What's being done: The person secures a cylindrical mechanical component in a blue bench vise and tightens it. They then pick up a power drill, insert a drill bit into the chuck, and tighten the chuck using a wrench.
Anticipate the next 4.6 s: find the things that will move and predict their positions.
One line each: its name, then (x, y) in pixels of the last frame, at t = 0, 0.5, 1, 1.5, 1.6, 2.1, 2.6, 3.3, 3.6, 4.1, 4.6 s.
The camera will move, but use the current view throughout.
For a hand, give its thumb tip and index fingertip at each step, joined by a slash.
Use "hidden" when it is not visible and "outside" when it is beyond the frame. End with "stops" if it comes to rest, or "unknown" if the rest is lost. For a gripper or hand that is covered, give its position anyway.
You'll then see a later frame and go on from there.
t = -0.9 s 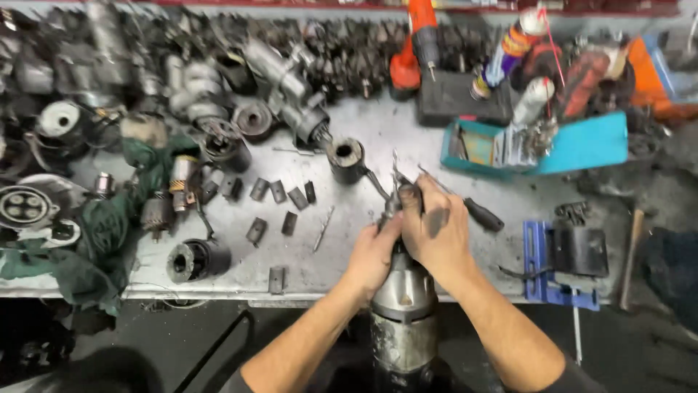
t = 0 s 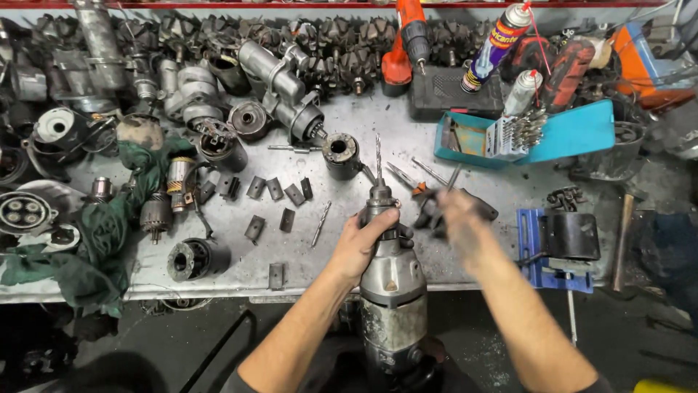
large gray power drill with bit: (392, 289) (384, 294) (378, 296) (381, 290) (381, 292) (383, 298) (381, 300) (391, 315) (396, 314) (396, 305) (372, 298)
T-shaped metal chuck key: (438, 201) (404, 237) (421, 205) (402, 191) (404, 192) (387, 197) (387, 199) (400, 202) (404, 194) (401, 186) (408, 228)
left hand: (392, 212)/(396, 219) (389, 222)/(389, 223) (350, 223)/(376, 231) (388, 232)/(382, 216) (383, 231)/(378, 219) (378, 237)/(381, 220) (378, 241)/(380, 228) (395, 250)/(398, 242) (405, 249)/(406, 245) (408, 242)/(405, 240) (370, 235)/(364, 232)
right hand: (444, 194)/(427, 197) (402, 244)/(380, 243) (411, 214)/(407, 207) (396, 187)/(394, 185) (408, 181)/(396, 186) (390, 196)/(379, 190) (408, 205)/(375, 200) (418, 187)/(395, 212) (417, 172)/(399, 208) (401, 161)/(403, 202) (410, 225)/(417, 227)

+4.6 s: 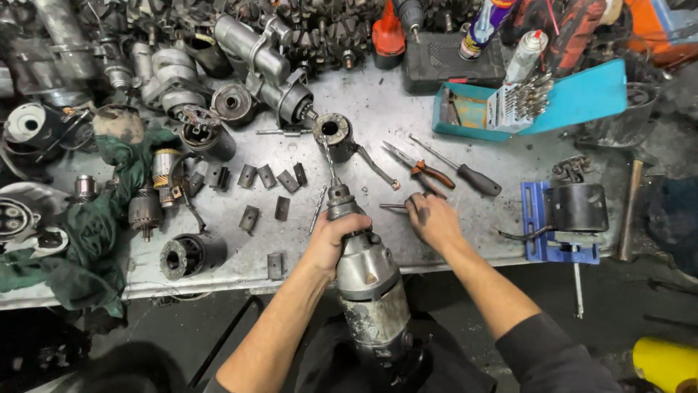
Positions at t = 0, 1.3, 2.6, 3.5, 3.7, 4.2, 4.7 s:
large gray power drill with bit: (371, 288) outside (465, 344) (394, 236) (392, 237) (391, 238) (464, 238)
T-shaped metal chuck key: (406, 207) (445, 232) stops
left hand: (365, 223)/(359, 218) outside/(525, 382) (409, 280)/(445, 282) (395, 209)/(365, 199) (399, 211)/(368, 199) (398, 212)/(368, 202) (605, 246)/(604, 201)
right hand: (408, 204)/(416, 206) outside outside/(437, 378) (390, 290)/(410, 276) (435, 290)/(459, 291) (592, 310)/(629, 317) (564, 298)/(552, 307)

